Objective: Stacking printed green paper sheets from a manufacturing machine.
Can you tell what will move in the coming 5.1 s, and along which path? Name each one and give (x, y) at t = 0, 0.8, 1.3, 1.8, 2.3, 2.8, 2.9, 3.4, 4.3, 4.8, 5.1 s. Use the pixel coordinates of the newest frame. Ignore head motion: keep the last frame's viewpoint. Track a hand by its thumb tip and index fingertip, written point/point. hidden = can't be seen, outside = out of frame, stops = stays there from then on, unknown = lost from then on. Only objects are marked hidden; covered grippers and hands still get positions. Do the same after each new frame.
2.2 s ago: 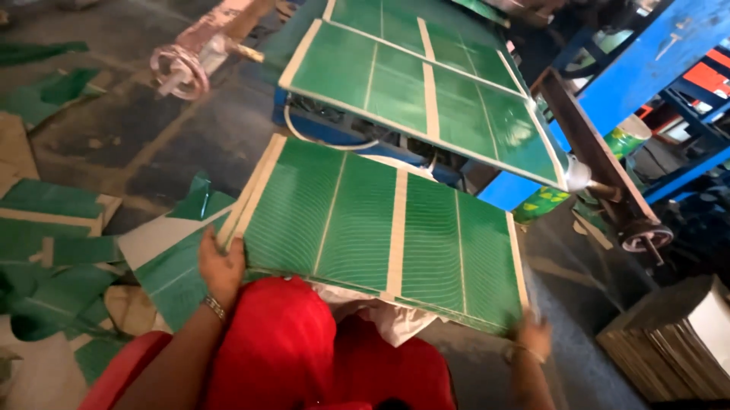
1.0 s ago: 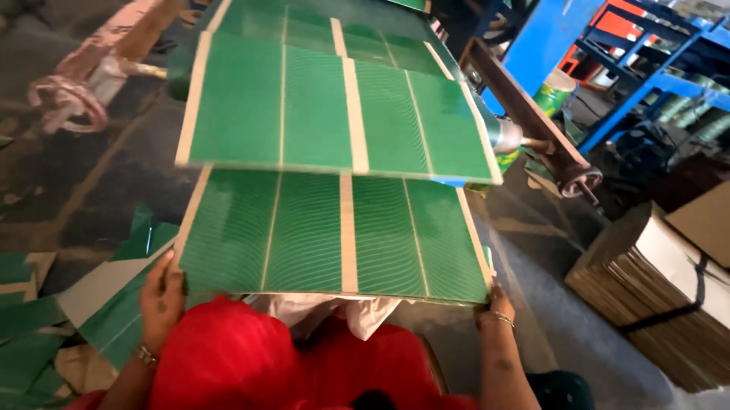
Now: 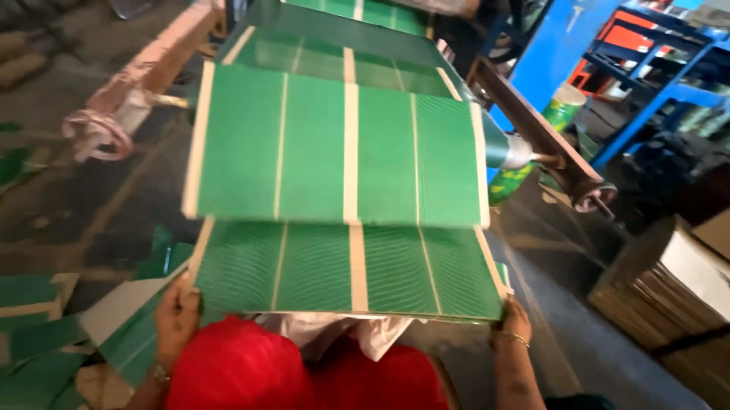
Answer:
stack of green printed sheets: (348, 264) (349, 249) (349, 243) (348, 244) (352, 259) (363, 255) (363, 252) (363, 251) (363, 257) (360, 268) (362, 264)
curled green printed sheet: hidden hidden hidden hidden (325, 45) (325, 45) (325, 45) (325, 45) (325, 45) (362, 168) (377, 193)
left hand: (193, 291)/(189, 274) (196, 298)/(189, 278) (177, 292)/(154, 277) (193, 289)/(185, 273) (199, 291)/(193, 270) (201, 289)/(189, 265) (200, 290)/(193, 270) (196, 276)/(187, 265) (218, 207)/(209, 208) (241, 200)/(215, 167) (282, 198)/(297, 183)
right hand: (513, 297)/(509, 293) (515, 296)/(508, 292) (524, 290)/(511, 286) (510, 290)/(507, 286) (514, 292)/(513, 288) (538, 299)/(531, 294) (526, 297)/(526, 292) (528, 298)/(538, 294) (524, 302)/(533, 295) (529, 302)/(528, 299) (523, 304)/(520, 299)

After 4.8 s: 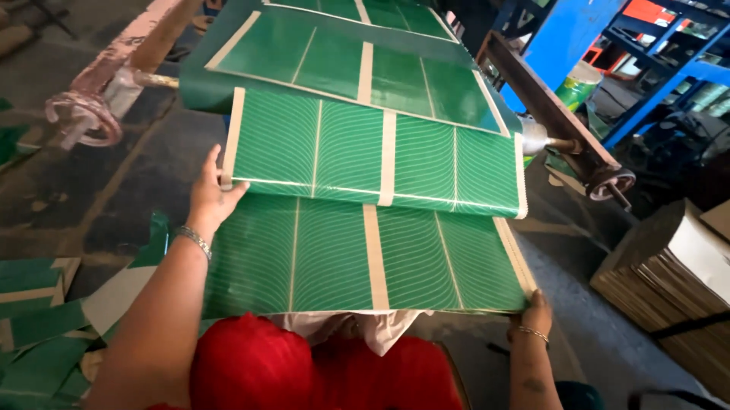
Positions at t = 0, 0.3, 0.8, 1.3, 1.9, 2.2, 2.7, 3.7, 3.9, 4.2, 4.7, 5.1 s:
stack of green printed sheets: (367, 253) (369, 249) (360, 260) (356, 230) (363, 251) (364, 251) (366, 251) (366, 252) (362, 274) (347, 243) (355, 243) (360, 253)
curled green printed sheet: (382, 157) (404, 190) (359, 263) hidden hidden hidden hidden hidden hidden hidden hidden hidden
left hand: (247, 182)/(219, 148) (290, 183)/(306, 168) (196, 233)/(200, 209) (195, 244)/(188, 248) (187, 274)/(184, 274) (185, 273)/(175, 257) (203, 277)/(195, 261) (192, 277)/(185, 266) (183, 279)/(183, 274) (166, 281)/(164, 271) (184, 291)/(184, 284) (179, 287)/(170, 266)
right hand: (540, 291)/(539, 288) (534, 293)/(531, 288) (561, 293)/(541, 283) (520, 280)/(516, 285) (536, 283)/(526, 287) (547, 285)/(531, 286) (532, 279)/(527, 287) (536, 289)/(533, 284) (544, 289)/(534, 285) (530, 292)/(527, 284) (529, 290)/(525, 287) (546, 290)/(531, 284)

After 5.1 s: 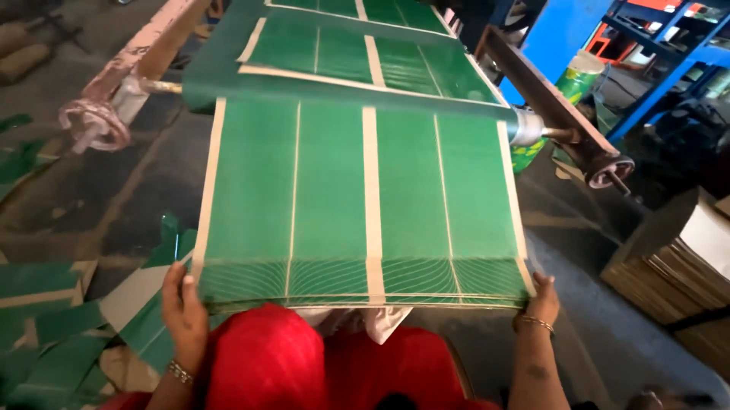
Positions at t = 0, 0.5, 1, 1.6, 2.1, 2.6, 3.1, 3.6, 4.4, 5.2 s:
stack of green printed sheets: (365, 245) (365, 230) (367, 254) (366, 231) (370, 255) (368, 228) (371, 256) (364, 224) (366, 229) (363, 223)
left hand: (189, 282)/(179, 262) (185, 280)/(179, 263) (188, 284)/(178, 260) (201, 282)/(193, 261) (204, 282)/(180, 259) (203, 282)/(199, 261) (194, 279)/(180, 256) (205, 281)/(201, 258) (201, 281)/(198, 259) (174, 286)/(170, 263)

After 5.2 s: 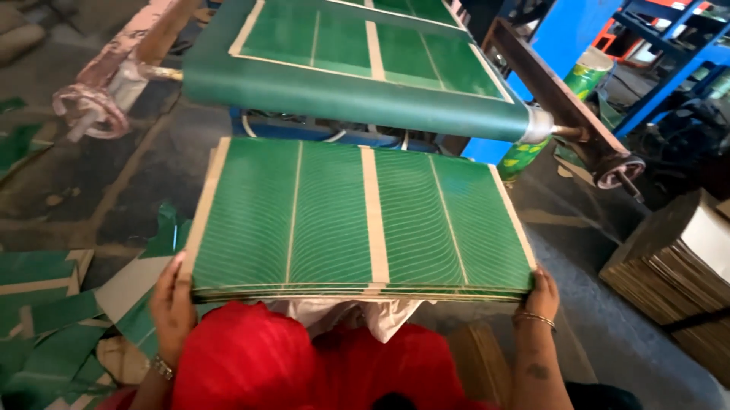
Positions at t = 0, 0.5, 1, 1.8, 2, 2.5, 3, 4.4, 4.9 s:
stack of green printed sheets: (365, 219) (364, 221) (367, 250) (366, 228) (367, 241) (366, 226) (371, 232) (367, 225) (344, 248)
left hand: (174, 277)/(171, 255) (184, 276)/(180, 254) (182, 276)/(160, 250) (197, 271)/(187, 250) (196, 274)/(183, 249) (205, 273)/(193, 252) (192, 273)/(172, 250) (194, 275)/(188, 252) (209, 280)/(178, 254)
right hand: (538, 270)/(534, 264) (546, 276)/(538, 268) (561, 274)/(549, 265) (539, 276)/(536, 266) (539, 275)/(541, 266) (542, 271)/(544, 266) (552, 270)/(546, 266) (545, 272)/(547, 268) (542, 271)/(537, 267)

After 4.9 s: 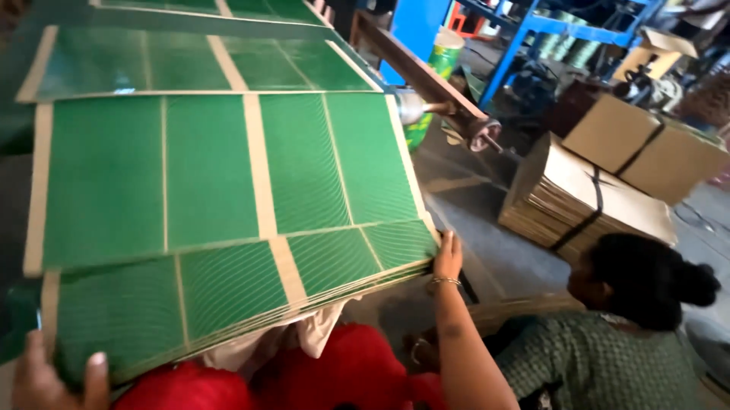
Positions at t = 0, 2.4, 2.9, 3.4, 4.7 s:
stack of green printed sheets: (257, 268) (257, 244) (263, 264) (258, 234) (274, 243)
right hand: (449, 231)/(445, 230) (457, 237)/(455, 231) (449, 233)/(443, 232) (460, 233)/(456, 229) (400, 228)/(412, 210)

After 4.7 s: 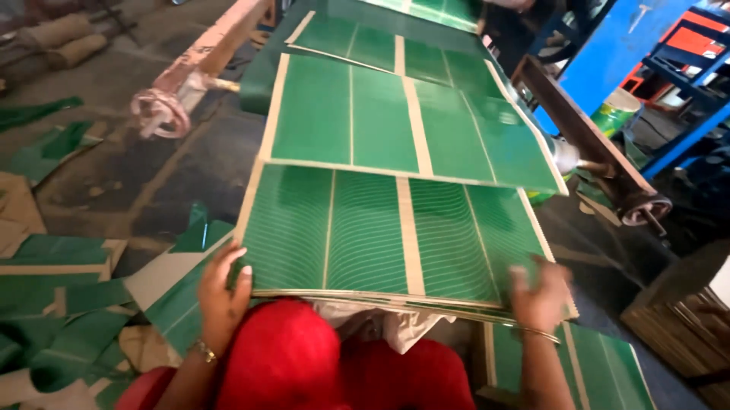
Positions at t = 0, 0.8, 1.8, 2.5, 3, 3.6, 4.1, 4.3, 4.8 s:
stack of green printed sheets: (397, 239) (393, 224) (391, 228) (391, 224) (397, 245) (381, 223) (398, 239) (397, 254) (395, 223)
left hand: (247, 267)/(242, 248) (239, 261)/(233, 241) (236, 266)/(220, 243) (223, 274)/(179, 246) (235, 270)/(225, 243) (213, 273)/(177, 251) (234, 267)/(222, 244) (232, 271)/(214, 251) (230, 269)/(220, 246)
right hand: (515, 271)/(534, 258) (424, 294)/(445, 256) (422, 298)/(449, 259) (428, 296)/(456, 260) (425, 297)/(448, 270) (432, 299)/(463, 263) (443, 288)/(470, 262) (443, 289)/(471, 248) (453, 291)/(474, 255)

